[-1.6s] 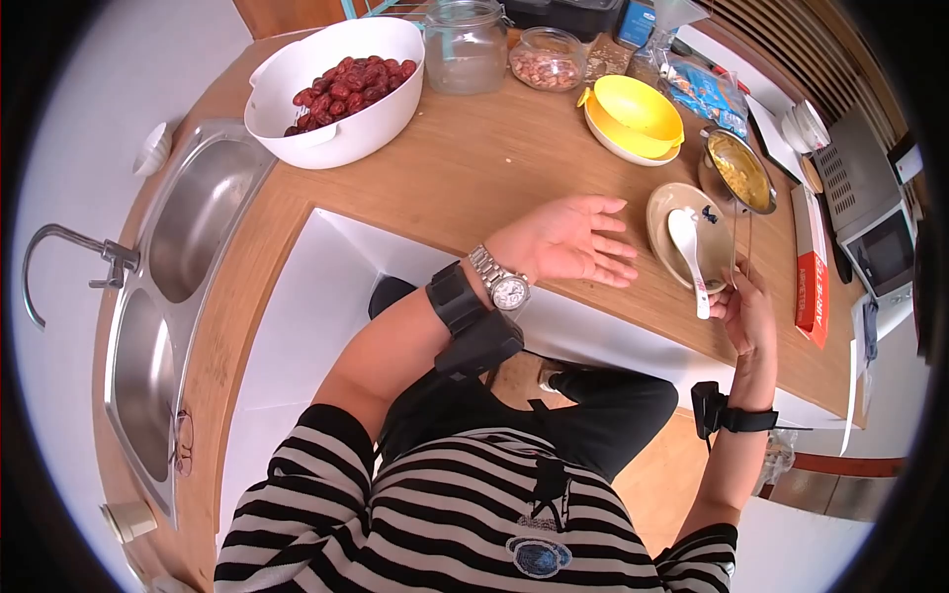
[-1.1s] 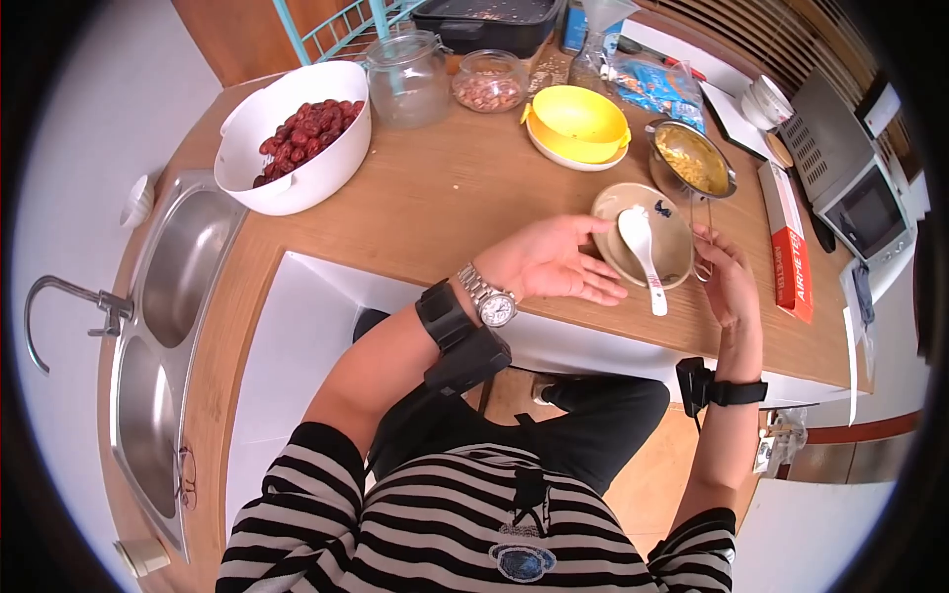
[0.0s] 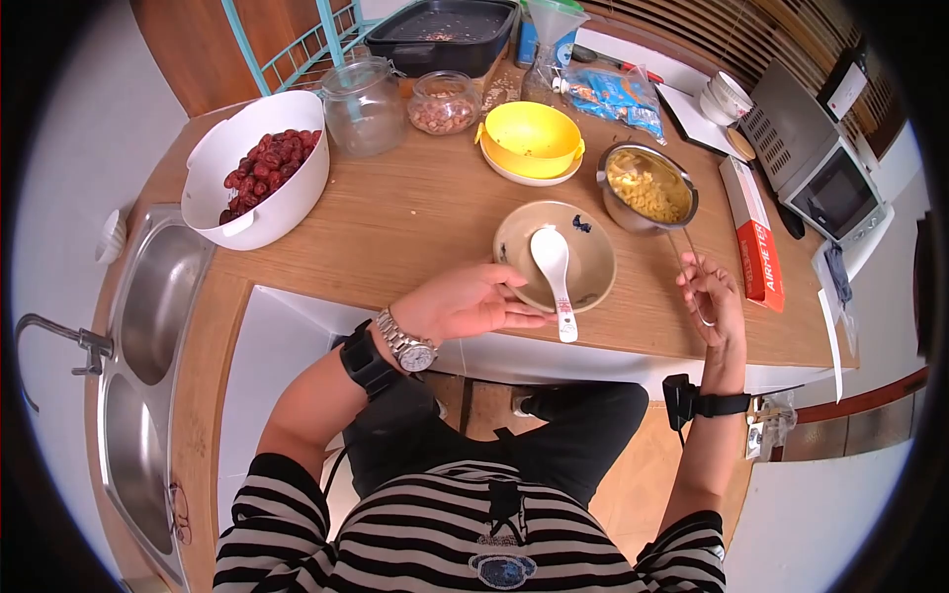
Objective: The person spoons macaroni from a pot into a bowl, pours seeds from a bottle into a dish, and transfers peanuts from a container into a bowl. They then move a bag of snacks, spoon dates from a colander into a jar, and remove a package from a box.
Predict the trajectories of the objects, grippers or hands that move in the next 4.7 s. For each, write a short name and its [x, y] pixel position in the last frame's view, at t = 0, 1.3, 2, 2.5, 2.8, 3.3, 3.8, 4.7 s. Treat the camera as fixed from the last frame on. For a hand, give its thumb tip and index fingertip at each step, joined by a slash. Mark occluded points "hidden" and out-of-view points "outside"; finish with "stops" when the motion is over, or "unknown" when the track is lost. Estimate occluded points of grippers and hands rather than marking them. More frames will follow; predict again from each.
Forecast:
beige ceramic bowl: [555, 256] [549, 273] [581, 298] [601, 267] stops
white soup spoon: [556, 274] [551, 293] [590, 308] [607, 285] [605, 277] [620, 287] [679, 173] [657, 175]
steel pot with wire handle: [648, 190] [640, 186] [623, 175] stops
yellow colander with white dish: [531, 142] [531, 142] [531, 142] [531, 142] [531, 142] [531, 142] [523, 138] [509, 142]
left hand: [526, 278]/[544, 279] [515, 295]/[539, 290] [561, 313]/[582, 304] [583, 290]/[603, 286] [571, 272]/[585, 273] [544, 173]/[522, 130] [541, 182]/[518, 154] [469, 128]/[461, 143]
right hand: [696, 281]/[685, 256] [707, 267]/[693, 268] [553, 209]/[530, 222] [622, 321]/[640, 278] [613, 334]/[625, 303] [641, 310]/[638, 299] [725, 177]/[714, 175] [702, 172]/[693, 167]

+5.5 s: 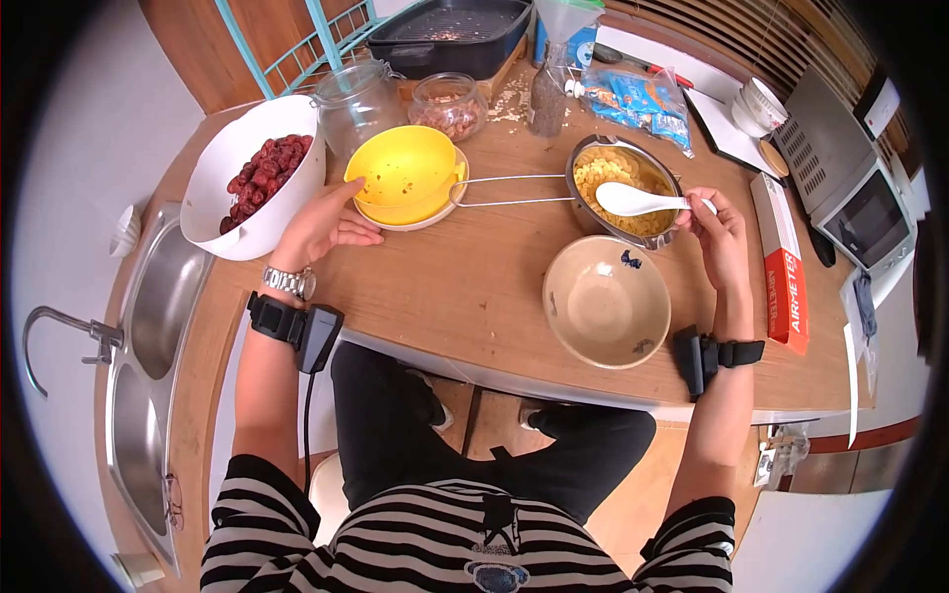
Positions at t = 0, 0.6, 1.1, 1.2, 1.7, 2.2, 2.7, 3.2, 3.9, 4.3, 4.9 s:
beige ceramic bowl: [607, 301] [607, 302] [543, 286] stops
white soup spoon: [647, 202] [636, 198] [596, 188] [585, 185] [618, 138] [591, 176] [598, 176] [583, 231] [595, 153] [577, 178] [599, 175]
steel pot with wire handle: [623, 193] [623, 193] [623, 193] [623, 193] [552, 165] [542, 162] [538, 163] stops
left hand: [362, 181]/[368, 196] [565, 292]/[561, 301] [481, 250]/[471, 256] [467, 211]/[444, 199] [495, 186]/[482, 159] [490, 188]/[477, 159] [484, 186]/[472, 156] stops
right hand: [696, 198]/[684, 194] [689, 197]/[676, 192] [652, 181]/[638, 177] [641, 178]/[626, 175] [666, 138]/[659, 131] [620, 169]/[619, 167] [648, 163]/[636, 166] [638, 199]/[624, 198] [638, 164]/[630, 154] [610, 169]/[600, 167] [656, 156]/[641, 152]

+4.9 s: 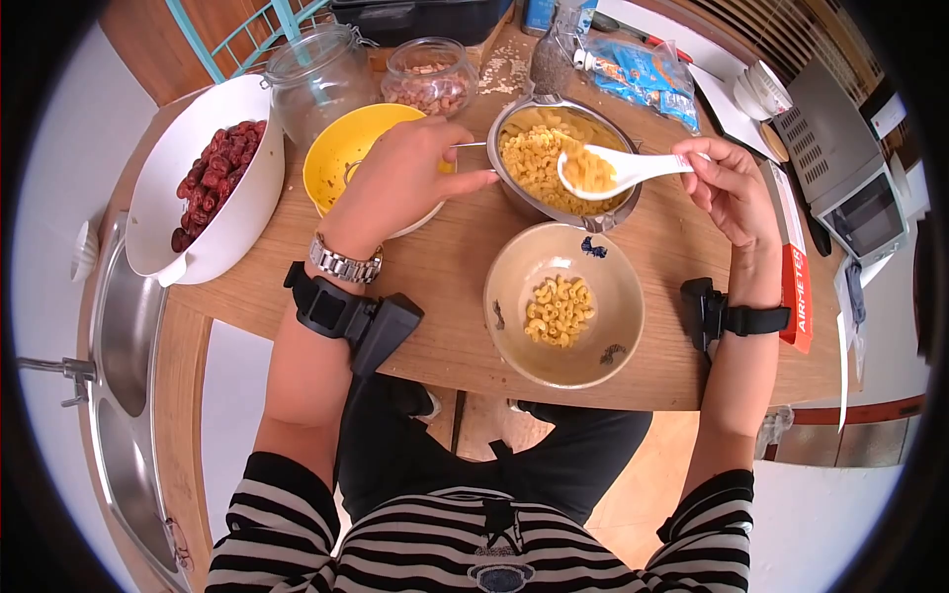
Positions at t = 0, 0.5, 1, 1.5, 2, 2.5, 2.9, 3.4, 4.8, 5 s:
white soup spoon: [626, 169] [632, 152] [607, 154] [605, 146] [607, 262] [608, 154] [601, 167] [610, 148] [593, 165] [595, 150]
right hand: [694, 154]/[675, 147] [701, 190]/[688, 168] [650, 153]/[641, 148] [672, 140]/[654, 134] [681, 251]/[655, 235] [655, 148]/[648, 134] [642, 154]/[627, 153] [681, 135]/[661, 130] [642, 153]/[627, 151] [660, 140]/[642, 135]

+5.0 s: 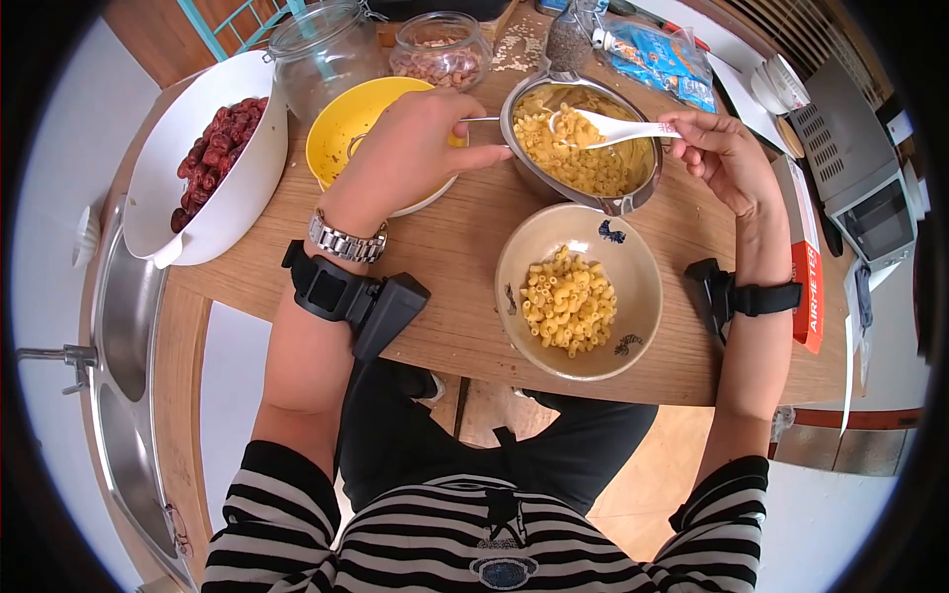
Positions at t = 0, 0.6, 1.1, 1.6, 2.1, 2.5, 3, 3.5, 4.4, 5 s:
white soup spoon: [614, 130] [633, 231] [622, 134] [616, 143] [642, 198] [647, 117] [616, 153] [627, 129] [621, 116] [609, 152]
right hand: [682, 124]/[663, 118] [726, 208]/[704, 196] [674, 134]/[661, 123] [680, 133]/[662, 129] [729, 167]/[705, 157] [719, 136]/[704, 115] [655, 146]/[643, 141] [700, 126]/[680, 120] [678, 128]/[667, 114] [662, 140]/[644, 137]

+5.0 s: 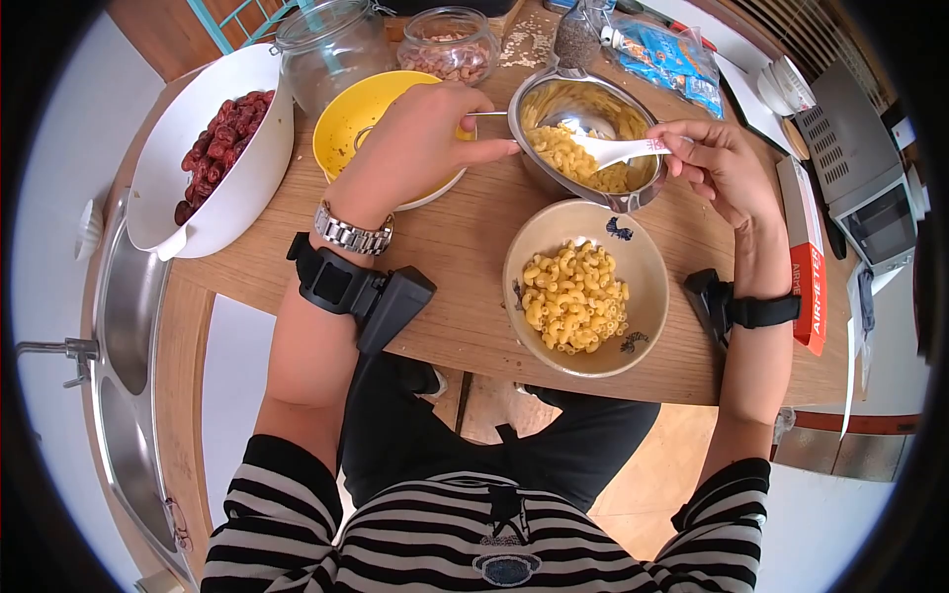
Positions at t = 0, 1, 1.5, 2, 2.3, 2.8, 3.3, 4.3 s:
white soup spoon: [617, 150] [667, 142] [630, 138] [615, 148] [635, 129] [651, 207] [627, 132] [635, 118]
left hand: [509, 149]/[487, 110] [509, 149]/[486, 113] [511, 150]/[485, 117] [510, 149]/[485, 114] [509, 150]/[487, 111] [509, 126]/[484, 110] [465, 52]/[481, 73] [488, 113]/[466, 91]
right hand: [670, 138]/[653, 135] [751, 170]/[731, 145] [683, 140]/[672, 129] [680, 133]/[663, 132] [715, 122]/[693, 114] [738, 199]/[718, 187] [680, 141]/[671, 128] [723, 107]/[697, 101]

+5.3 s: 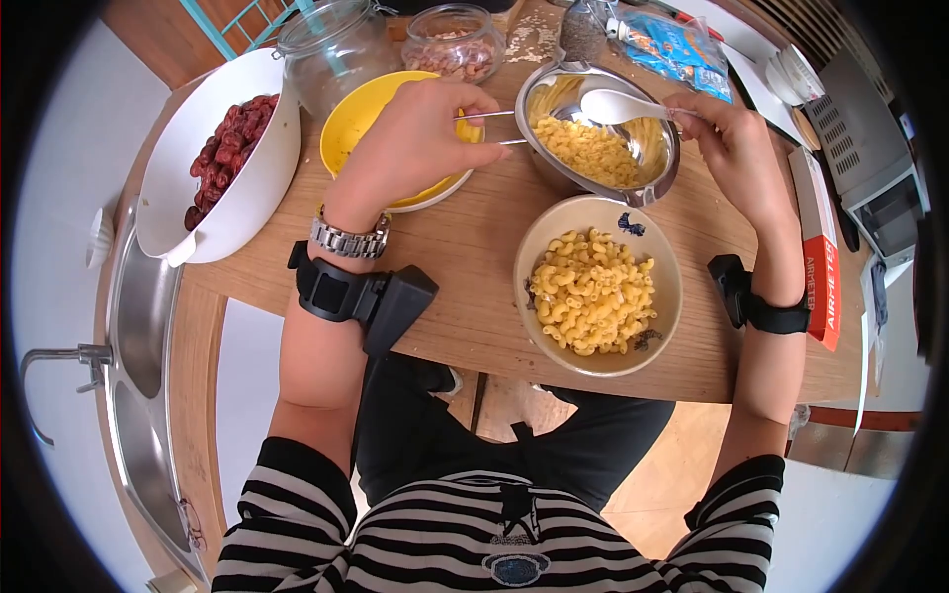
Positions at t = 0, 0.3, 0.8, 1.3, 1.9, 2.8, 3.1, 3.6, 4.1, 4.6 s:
white soup spoon: [629, 108] [618, 147] [627, 134] [670, 204] [645, 112] [630, 136] [653, 134] [665, 146] [647, 132] [615, 144]
right hand: [688, 116]/[675, 101] [665, 138]/[652, 132] [698, 122]/[679, 118] [758, 185]/[738, 176] [707, 126]/[693, 111] [699, 124]/[680, 123] [735, 119]/[711, 113] [766, 160]/[746, 143] [707, 126]/[694, 112] [678, 129]/[659, 129]

